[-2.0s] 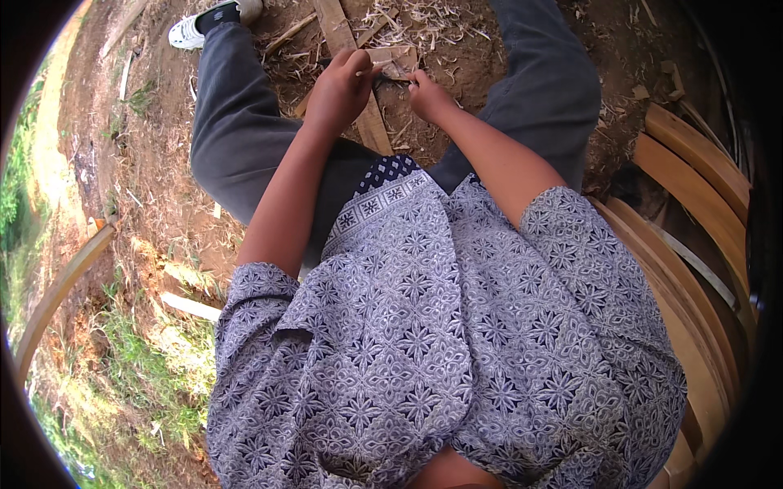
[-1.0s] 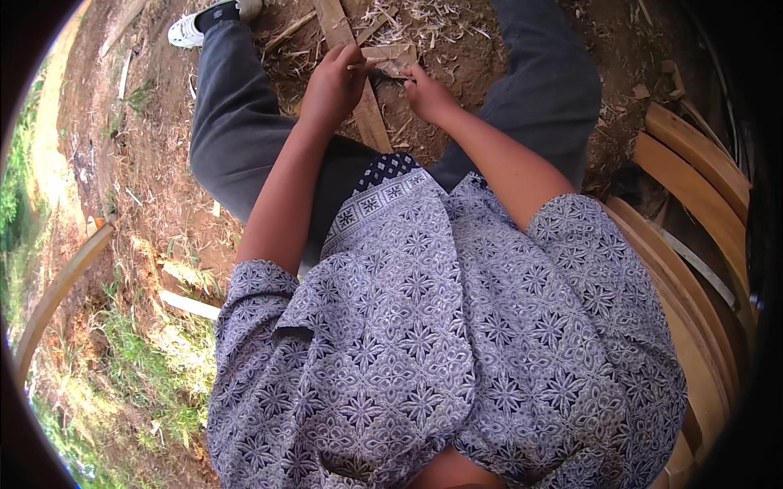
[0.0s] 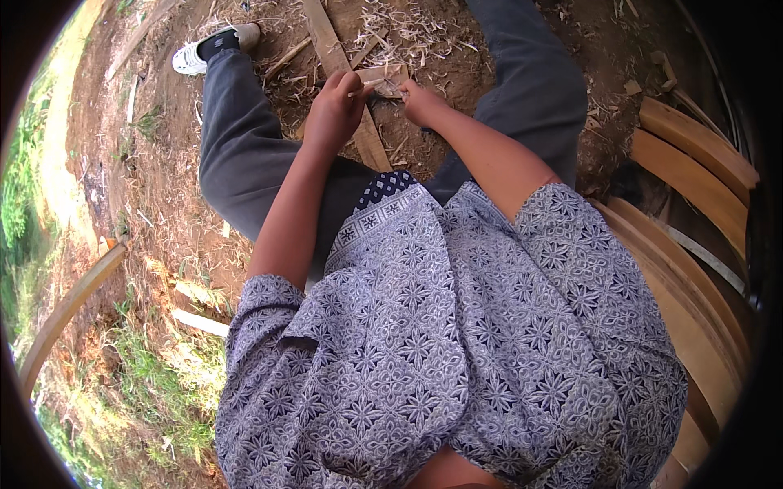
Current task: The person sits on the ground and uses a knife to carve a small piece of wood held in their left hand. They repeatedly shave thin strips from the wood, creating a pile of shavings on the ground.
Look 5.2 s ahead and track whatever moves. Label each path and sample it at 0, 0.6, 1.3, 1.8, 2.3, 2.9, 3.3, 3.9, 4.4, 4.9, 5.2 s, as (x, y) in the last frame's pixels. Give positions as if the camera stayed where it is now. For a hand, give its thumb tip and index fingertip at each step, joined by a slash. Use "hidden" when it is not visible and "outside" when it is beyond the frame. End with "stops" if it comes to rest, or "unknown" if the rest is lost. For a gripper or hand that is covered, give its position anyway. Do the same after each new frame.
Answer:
left hand: (369, 88)/(357, 87) (372, 96)/(362, 97) (366, 94)/(357, 93) (363, 96)/(358, 93) (368, 100)/(363, 97) (371, 104)/(368, 99) (373, 109)/(372, 104) (371, 102)/(366, 99) (368, 96)/(359, 94) (371, 97)/(363, 95) (375, 97)/(365, 96)
right hand: (401, 100)/(402, 91) (411, 104)/(409, 96) (409, 104)/(407, 95) (412, 98)/(411, 90) (414, 98)/(412, 90) (416, 101)/(415, 94) (415, 108)/(412, 98) (414, 106)/(412, 98) stops

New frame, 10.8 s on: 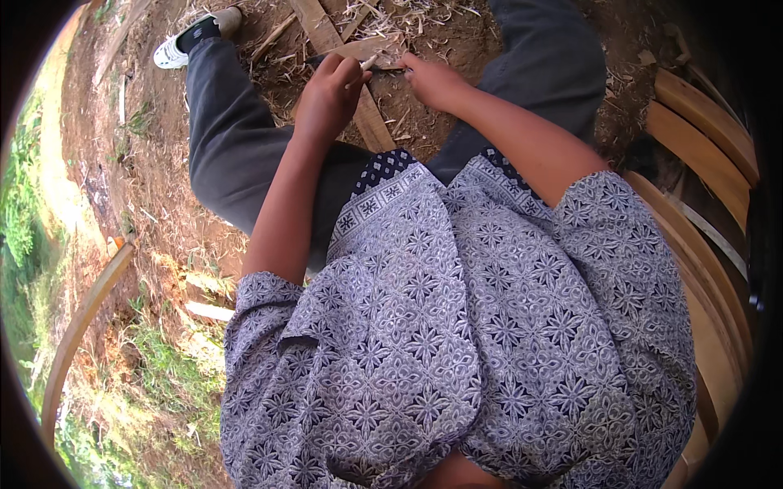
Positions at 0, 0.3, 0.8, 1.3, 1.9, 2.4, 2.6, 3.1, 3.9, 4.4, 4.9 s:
small thin wooden stick: (367, 64) (366, 62) (366, 65) (368, 65) (366, 63) (363, 60) (355, 65) (366, 63) (351, 63) (359, 62) (362, 59)
small carving knife: (396, 70) (393, 67) (401, 72) (397, 72) (383, 66) (400, 66) (393, 71) (390, 65) (375, 65) (391, 71) (400, 67)
left hand: (371, 76)/(355, 77) (366, 75)/(351, 77) (367, 73)/(351, 76) (375, 79)/(356, 81) (370, 76)/(353, 77) (366, 70)/(345, 74) (362, 72)/(340, 77) (372, 74)/(349, 79) (359, 68)/(338, 74) stops
right hand: (408, 77)/(401, 66) (399, 61)/(396, 50) (412, 65)/(407, 54) (406, 83)/(403, 72) (389, 64)/(385, 51) (413, 66)/(408, 55) (404, 79)/(400, 68) (399, 53)/(394, 42) (383, 71)/(376, 59) (402, 79)/(396, 71) (412, 61)/(407, 47)

